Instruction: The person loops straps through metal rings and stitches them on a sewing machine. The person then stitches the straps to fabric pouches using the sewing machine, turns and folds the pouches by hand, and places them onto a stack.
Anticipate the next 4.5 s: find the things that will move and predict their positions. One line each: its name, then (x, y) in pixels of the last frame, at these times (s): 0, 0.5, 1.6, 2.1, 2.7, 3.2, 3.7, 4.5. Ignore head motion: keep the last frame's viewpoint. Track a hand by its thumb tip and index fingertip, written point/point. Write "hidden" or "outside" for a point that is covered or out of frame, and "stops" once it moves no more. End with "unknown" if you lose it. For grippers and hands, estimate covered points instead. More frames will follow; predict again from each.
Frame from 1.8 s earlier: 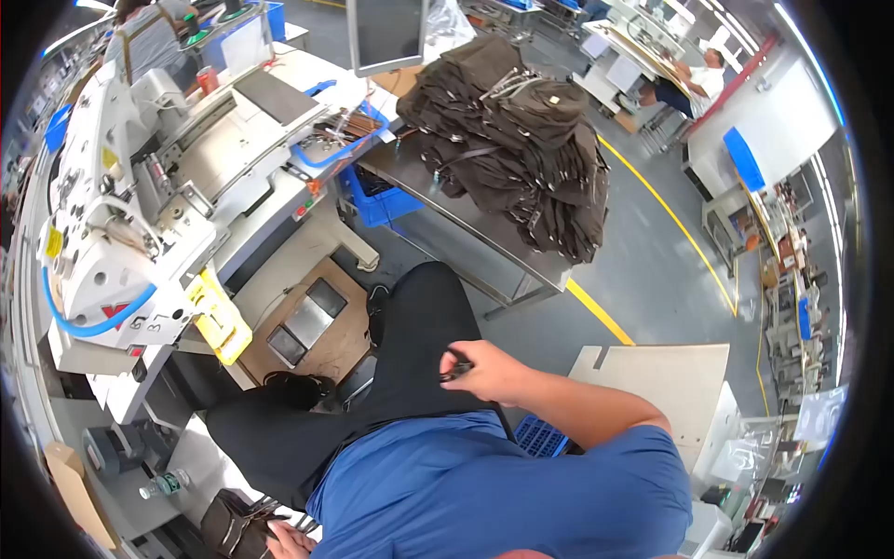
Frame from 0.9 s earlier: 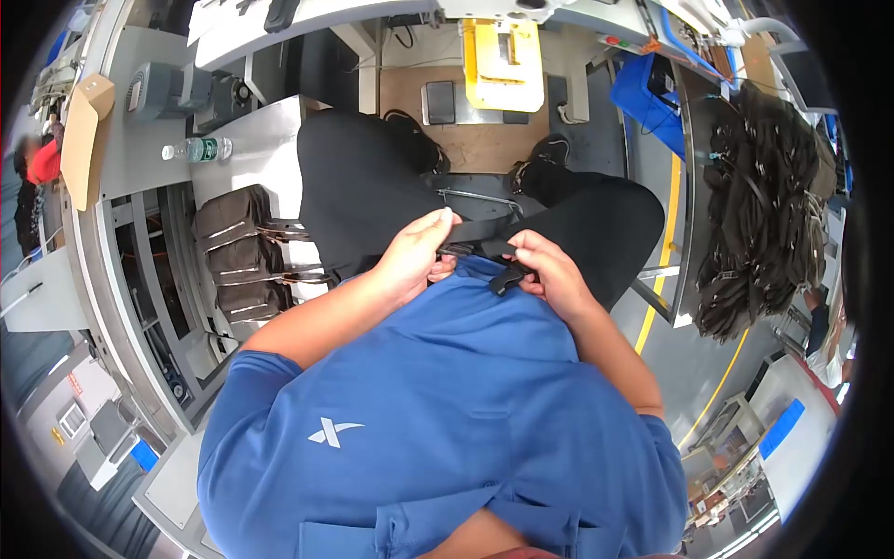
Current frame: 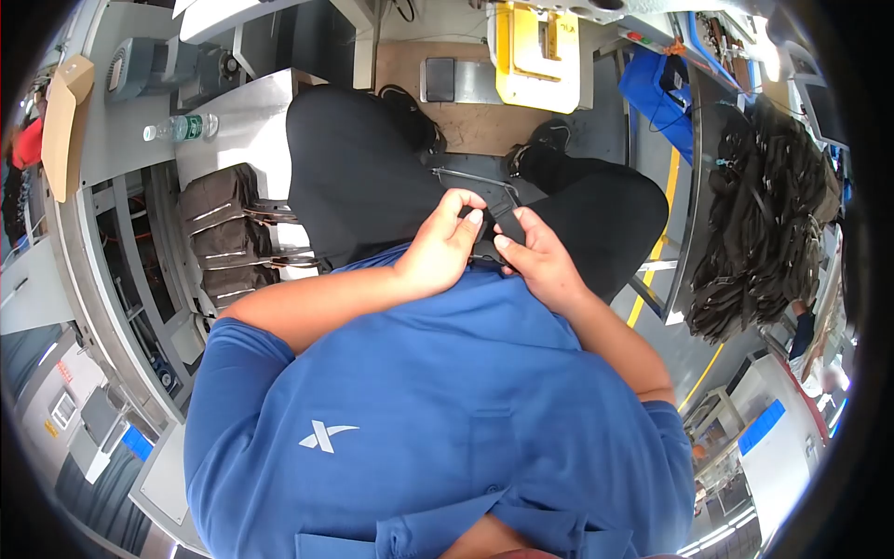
short dark strap with tan backing: hidden hidden hidden hidden (598, 194) (521, 198) (550, 172) (550, 192)
left hand: (479, 213)/(483, 207) (334, 125)/(318, 108) (360, 176)/(330, 160) (375, 93)/(365, 78) (548, 184)/(564, 144) (516, 134)/(502, 135) (540, 160)/(539, 141) (548, 196)/(543, 177)
right hand: (496, 238)/(493, 226) (479, 224)/(473, 224) (752, 62)/(751, 61) (755, 77)/(755, 77) (605, 204)/(598, 201) (543, 218)/(535, 186) (549, 223)/(554, 203) (539, 220)/(576, 199)

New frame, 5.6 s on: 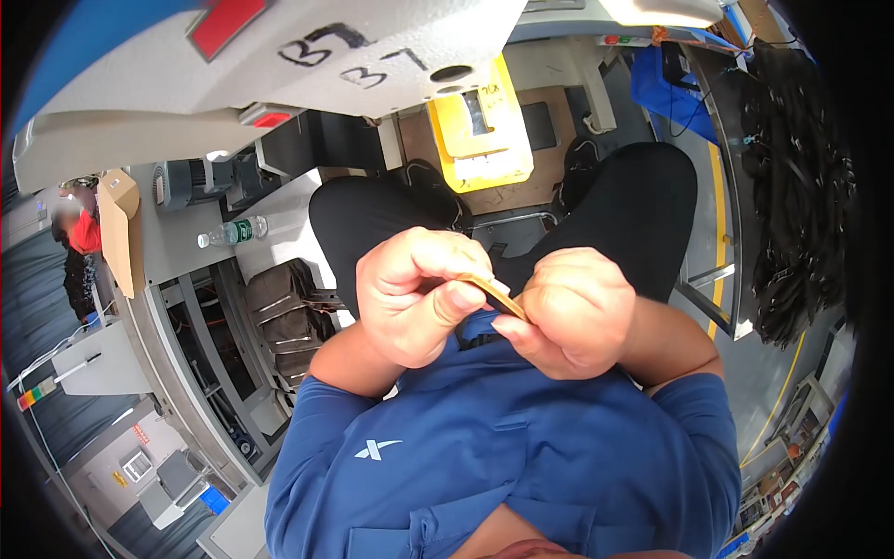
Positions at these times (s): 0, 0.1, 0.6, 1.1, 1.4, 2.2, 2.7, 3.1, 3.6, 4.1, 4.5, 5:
short dark strap with tan backing: (490, 293) (495, 294) (515, 263) (501, 279) (499, 274) (518, 247) (522, 266) (516, 260) (530, 246) (515, 256) (522, 255) (568, 121)
small metal ring: hidden hidden hidden hidden hidden hidden hidden outside (563, 187) (537, 231) (506, 261) (564, 122)
left hand: (476, 301)/(464, 278) (478, 298)/(469, 275) (504, 271)/(499, 251) (491, 253)/(494, 242) (487, 260)/(488, 249) (516, 255)/(517, 237) (518, 271)/(517, 257) (511, 273)/(512, 255) (524, 267)/(523, 246) (517, 265)/(517, 247) (514, 281)/(491, 238) (473, 223)/(454, 188)
right hand: (494, 324)/(522, 317) (496, 324)/(527, 319) (530, 277)/(521, 286) (596, 106)/(602, 102) (698, 5)/outside (687, 9)/(705, 16) (667, 1)/outside outside (569, 200)/(568, 176) (526, 255)/(538, 220) (523, 262)/(525, 230) (600, 75)/(587, 69)

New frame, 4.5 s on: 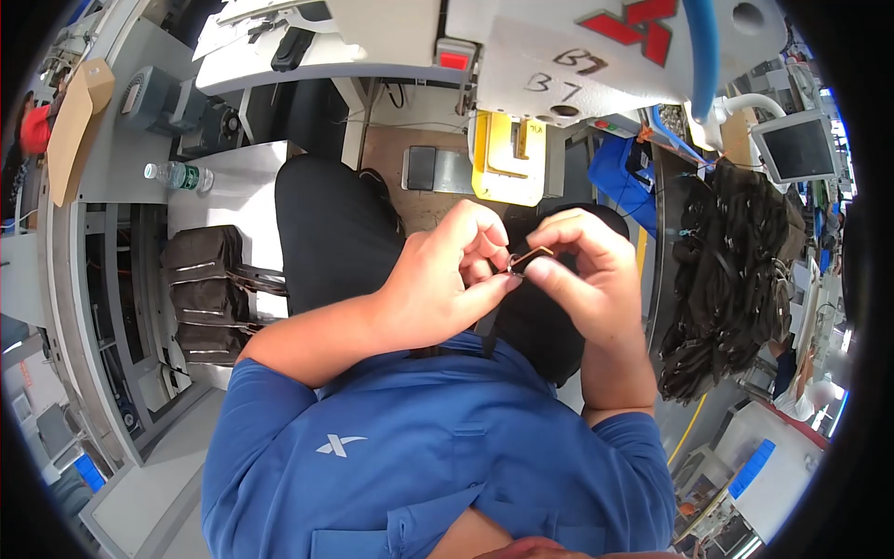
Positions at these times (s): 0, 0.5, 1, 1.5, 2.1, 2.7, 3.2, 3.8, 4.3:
short dark strap with tan backing: (525, 261) (580, 174) (519, 136) (526, 137) (529, 139) (553, 136) (570, 117) (530, 129) (537, 106)
small metal ring: (510, 264) (576, 174) hidden hidden hidden hidden hidden (507, 125) (518, 108)
left hand: (508, 284)/(500, 243) (491, 226)/(495, 191) (500, 204)/(510, 158) (505, 202)/(512, 156) (501, 201)/(509, 150) (484, 217)/(475, 152) (495, 226)/(506, 133) (496, 217)/(488, 148) (473, 217)/(471, 149)
right hand: (528, 266)/(536, 242) (616, 152)/(606, 144) (560, 94)/(557, 90) (548, 95)/(550, 84) (540, 101)/(531, 85) (564, 80)/(525, 20) (584, 112)/(575, 78) (554, 176)/(529, 146) (541, 164)/(522, 138)

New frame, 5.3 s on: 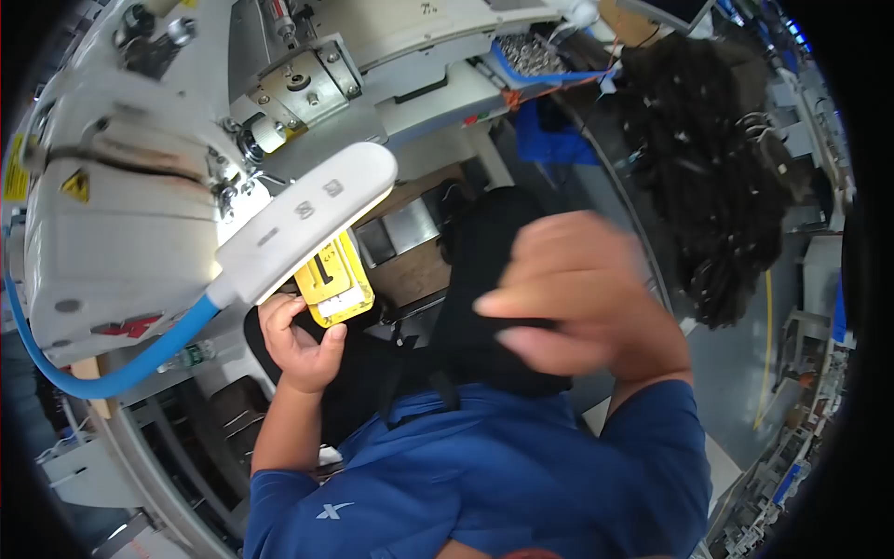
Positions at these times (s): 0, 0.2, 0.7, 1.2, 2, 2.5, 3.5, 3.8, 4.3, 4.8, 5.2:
dark olive pouch with plaid lining: hidden hidden hidden (769, 158) (610, 529) (361, 457) (380, 380) (356, 376) (368, 405) (369, 378) (377, 365)
left hand: (341, 324)/(300, 301) (339, 320)/(307, 301) (336, 319)/(306, 300) (324, 326)/(304, 304) (369, 445)/(339, 377) (335, 456)/(299, 436) (352, 397)/(379, 359) (316, 407)/(340, 340) (313, 440)/(390, 360) (358, 441)/(391, 351) (359, 414)/(403, 330)

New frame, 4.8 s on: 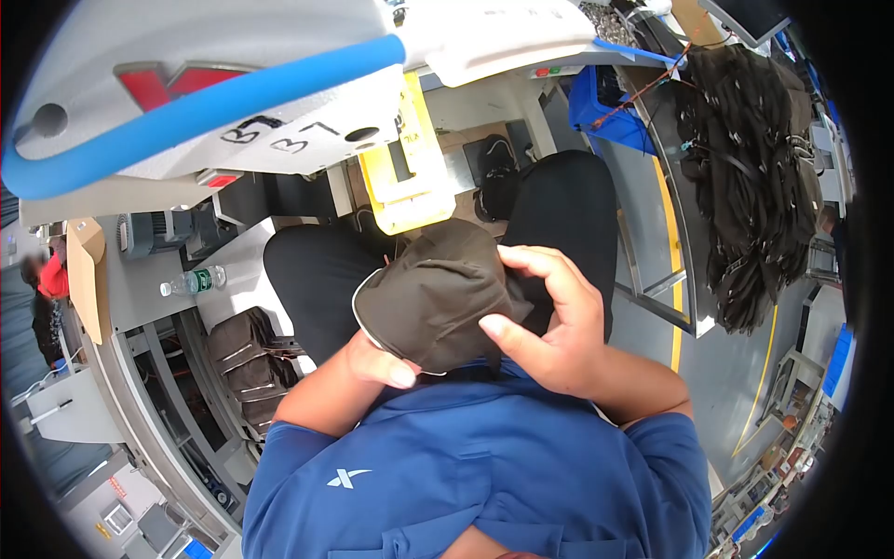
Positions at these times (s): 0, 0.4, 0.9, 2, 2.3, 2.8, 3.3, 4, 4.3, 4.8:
dark olive pouch with plaid lining: (437, 298) (444, 284) (447, 280) (473, 296) (490, 282) (469, 324) (478, 302) (469, 334) (429, 271) (423, 216)
left hand: (415, 373)/(468, 269) (420, 339)/(474, 253) (422, 353)/(460, 243) (433, 301)/(486, 269) (468, 308)/(478, 255) (448, 354)/(443, 322) (458, 374)/(437, 334) (439, 347)/(424, 334) (369, 220)/(365, 245) (346, 168)/(355, 150)
right hand: (487, 326)/(507, 255) (490, 302)/(512, 239) (487, 304)/(514, 239) (509, 266)/(503, 244) (531, 256)/(528, 232) (493, 329)/(501, 301) (518, 353)/(533, 346) (499, 333)/(517, 313) (448, 205)/(469, 212) (443, 135)/(448, 121)

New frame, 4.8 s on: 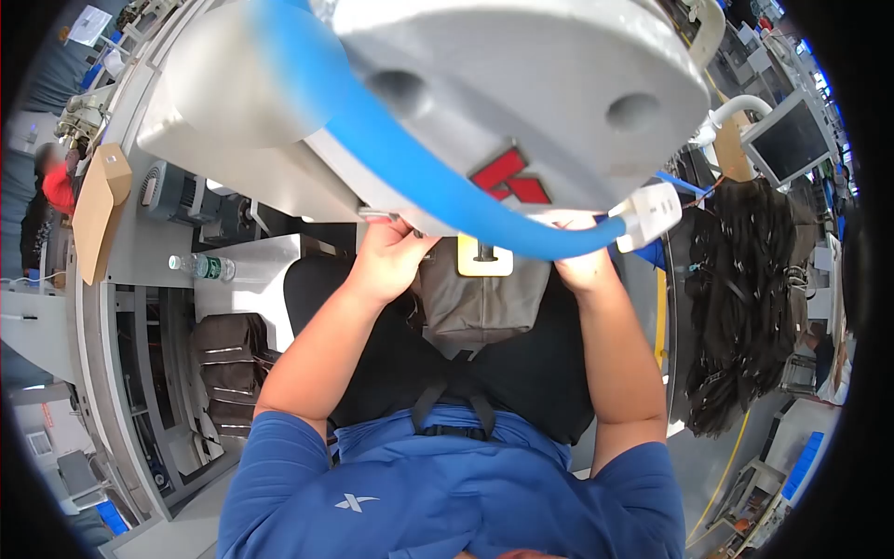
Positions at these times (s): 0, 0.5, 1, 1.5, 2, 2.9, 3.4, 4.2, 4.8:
dark olive pouch with plaid lining: (483, 291) (483, 282) (476, 300) (474, 306) (471, 311) (478, 299) (482, 294) (481, 304) (482, 304)
left hand: (434, 230)/(445, 217) (421, 226)/(426, 209) (424, 229)/(429, 215) (429, 227)/(428, 223) (432, 225)/(427, 230) (455, 312)/(427, 333) (445, 241)/(446, 215) (422, 219)/(430, 205) (424, 221)/(429, 203)
right hand: (521, 228)/(526, 217) (518, 234)/(527, 238) (511, 220)/(515, 236) (502, 222)/(512, 238) (502, 226)/(506, 234) (515, 296)/(534, 320) (535, 251)/(541, 238) (518, 220)/(514, 185) (522, 224)/(515, 188)

